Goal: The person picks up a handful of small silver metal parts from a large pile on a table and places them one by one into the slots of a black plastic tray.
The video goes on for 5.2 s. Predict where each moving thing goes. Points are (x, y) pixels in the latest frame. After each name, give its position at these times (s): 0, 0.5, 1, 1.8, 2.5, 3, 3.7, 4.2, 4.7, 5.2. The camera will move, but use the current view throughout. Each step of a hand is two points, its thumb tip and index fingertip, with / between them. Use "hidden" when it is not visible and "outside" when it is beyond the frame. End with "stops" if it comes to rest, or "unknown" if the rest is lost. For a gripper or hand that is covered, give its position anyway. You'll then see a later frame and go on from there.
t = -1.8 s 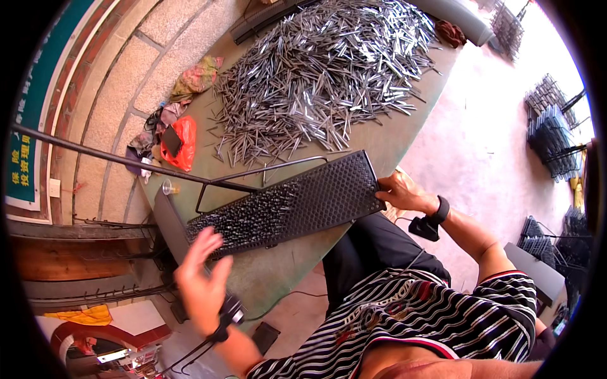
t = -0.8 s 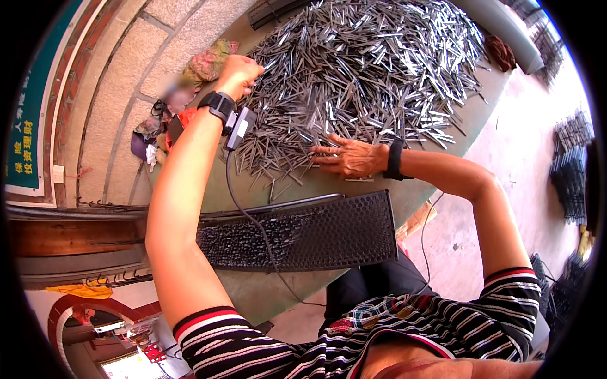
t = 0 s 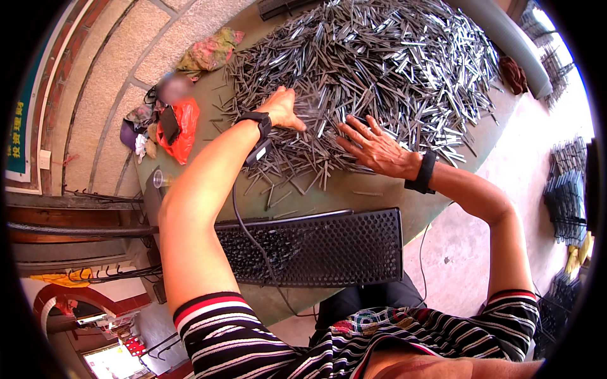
bundle of silver metal rods: hidden hidden hidden (307, 116) (322, 124) (322, 122) (323, 118) (313, 112) (283, 74) (285, 81)
left hand: (302, 129)/(289, 94) (305, 138)/(293, 112) (311, 144)/(294, 126) (302, 136)/(293, 108) (324, 147)/(307, 126) (323, 146)/(315, 130) (312, 142)/(306, 126) (289, 130)/(291, 119) (288, 94)/(278, 89) (294, 65)/(296, 65)
right hand: (358, 156)/(340, 138) (354, 168)/(338, 140) (348, 160)/(333, 140) (334, 154)/(314, 145) (353, 165)/(342, 155) (355, 166)/(346, 156) (354, 166)/(342, 155) (356, 157)/(345, 146) (344, 142)/(338, 116) (319, 94)/(320, 101)

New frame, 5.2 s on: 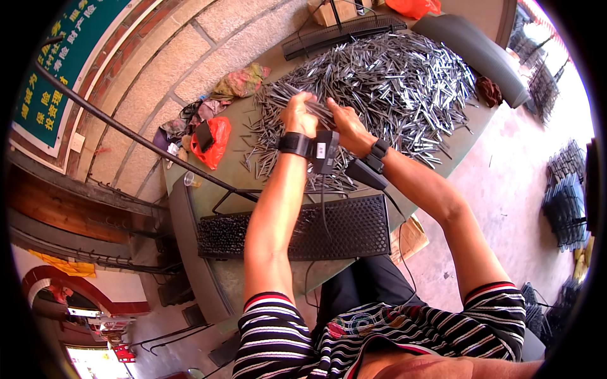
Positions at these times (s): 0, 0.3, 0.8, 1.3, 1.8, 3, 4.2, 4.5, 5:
bundle of silver metal rods: (302, 104) (304, 98) (293, 104) (286, 108) (283, 114) (293, 115) (287, 235) (278, 268) (277, 293)
left hand: (308, 95)/(309, 95) (318, 93)/(304, 89) (312, 103)/(297, 99) (304, 100)/(290, 98) (302, 104)/(293, 103) (315, 111)/(311, 109) (309, 246)/(305, 226) (298, 274)/(293, 258) (297, 300)/(290, 288)
right hand: (323, 111)/(324, 118) (327, 122)/(324, 102) (317, 99)/(309, 108) (303, 119)/(307, 112) (297, 119)/(294, 104) (319, 140)/(317, 130) (399, 206)/(395, 200) (370, 276)/(368, 269) (371, 306)/(371, 303)

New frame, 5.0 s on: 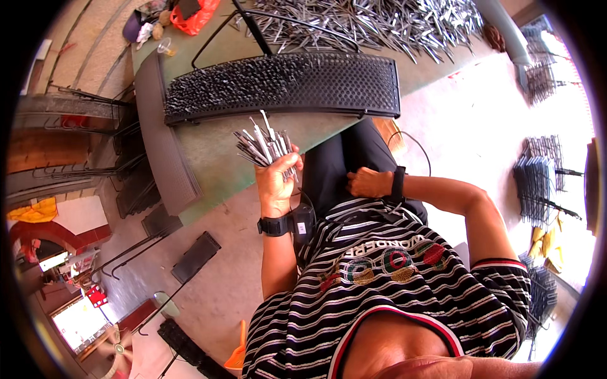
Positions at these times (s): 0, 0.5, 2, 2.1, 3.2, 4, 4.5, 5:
bundle of silver metal rods: (268, 148) (277, 143) (318, 105) (317, 104) (329, 103) (313, 106) (321, 110) (314, 109)
single silver metal rod: hidden (344, 156) (346, 43) (342, 43) hidden hidden hidden hidden
single silver metal rod: hidden hidden hidden hidden (339, 74) (328, 49) hidden hidden
left hand: (294, 156)/(285, 142) (298, 149)/(293, 139) (341, 114)/(332, 104) (340, 114)/(330, 103) (353, 112)/(347, 108) (336, 113)/(329, 106) (344, 117)/(338, 112) (336, 115)/(331, 112)
right hand: (359, 193)/(359, 189) (363, 175)/(360, 170) (348, 38)/(353, 34) (344, 39)/(348, 35) (340, 57)/(339, 62) (332, 44)/(334, 43) (337, 39)/(338, 41) (331, 41)/(332, 37)

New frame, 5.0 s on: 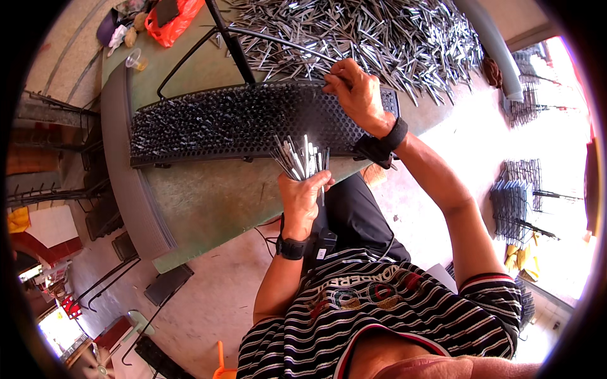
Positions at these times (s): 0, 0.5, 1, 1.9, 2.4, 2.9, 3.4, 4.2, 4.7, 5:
bundle of silver metal rods: (303, 162) (301, 162) (305, 163) (277, 178) (292, 172) (287, 175) (285, 175) (289, 166) (289, 164) (287, 169)
single silver metal rod: hidden hidden (309, 113) (300, 121) (336, 89) (325, 90) (320, 93) hidden hidden hidden
single silver metal rod: hidden hidden hidden hidden hidden hidden hidden (326, 162) (329, 134) (331, 88)
left hand: (328, 171)/(322, 166) (328, 170)/(320, 163) (329, 174)/(324, 169) (304, 183)/(295, 176) (318, 179)/(311, 169) (313, 180)/(304, 175) (311, 182)/(301, 176) (319, 169)/(311, 161) (318, 167)/(309, 159) (315, 172)/(306, 166)
right hand: (330, 78)/(332, 72) (311, 119)/(317, 116) (334, 79)/(337, 73) (318, 140)/(313, 132) (346, 82)/(347, 78) (331, 93)/(330, 89) (324, 94)/(329, 89) (326, 137)/(333, 140) (335, 113)/(334, 116) (340, 79)/(341, 76)

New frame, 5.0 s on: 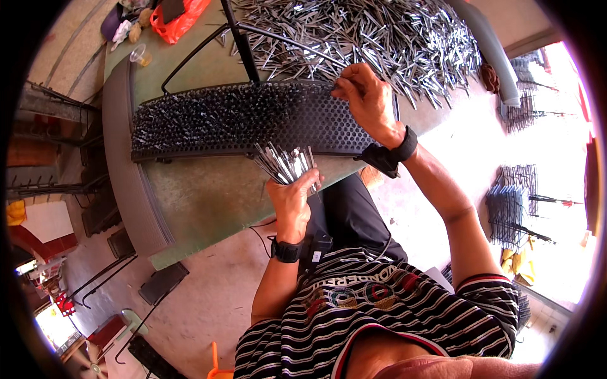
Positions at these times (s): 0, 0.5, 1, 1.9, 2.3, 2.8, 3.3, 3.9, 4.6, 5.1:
single silver metal rod: (334, 89) (327, 89) (322, 88) hidden hidden hidden hidden hidden hidden hidden
single silver metal rod: hidden hidden hidden hidden (315, 146) (309, 101) hidden hidden hidden hidden
single silver metal rod: hidden hidden hidden hidden hidden hidden (313, 132) (306, 106) hidden hidden
right hand: (343, 80)/(344, 78) (332, 81)/(333, 78) (323, 94)/(324, 90) (322, 93)/(322, 90) (315, 127)/(315, 127) (313, 99)/(316, 95) (315, 121)/(316, 116) (312, 107)/(312, 103) (324, 104)/(323, 102) (317, 98)/(317, 92)

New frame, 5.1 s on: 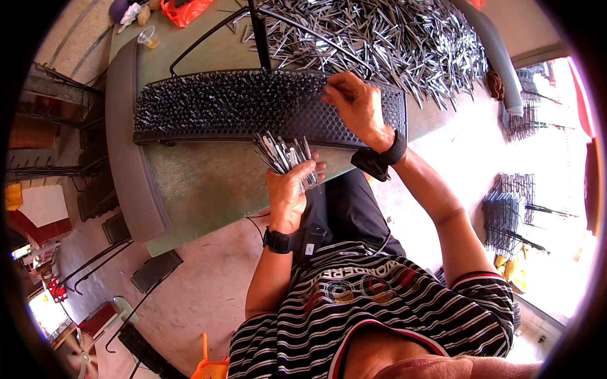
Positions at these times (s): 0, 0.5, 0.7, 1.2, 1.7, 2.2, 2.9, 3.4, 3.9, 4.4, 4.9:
bundle of silver metal rods: (286, 155) (287, 157) (287, 156) (287, 155) (283, 155) (281, 156) (276, 158) stops
single silver metal rod: hidden hidden hidden (321, 165) (316, 100) (304, 101) hidden hidden hidden hidden hidden
single silver metal rod: hidden hidden hidden hidden hidden hidden hidden (302, 150) (305, 108) hidden hidden
left hand: (313, 163)/(307, 152) (313, 163)/(307, 155) (315, 162)/(308, 152) (314, 162)/(308, 151) (308, 160)/(300, 149) (305, 157)/(298, 151) (304, 159)/(295, 153) stops
right hand: (329, 89)/(329, 83) (320, 101)/(319, 95) (315, 139)/(318, 134) (320, 147)/(321, 150) (325, 93)/(326, 89) (313, 102)/(310, 98) (313, 97)/(316, 91) (308, 134)/(306, 128) (310, 103)/(311, 97) (308, 120)/(306, 115) (305, 108)/(309, 101)

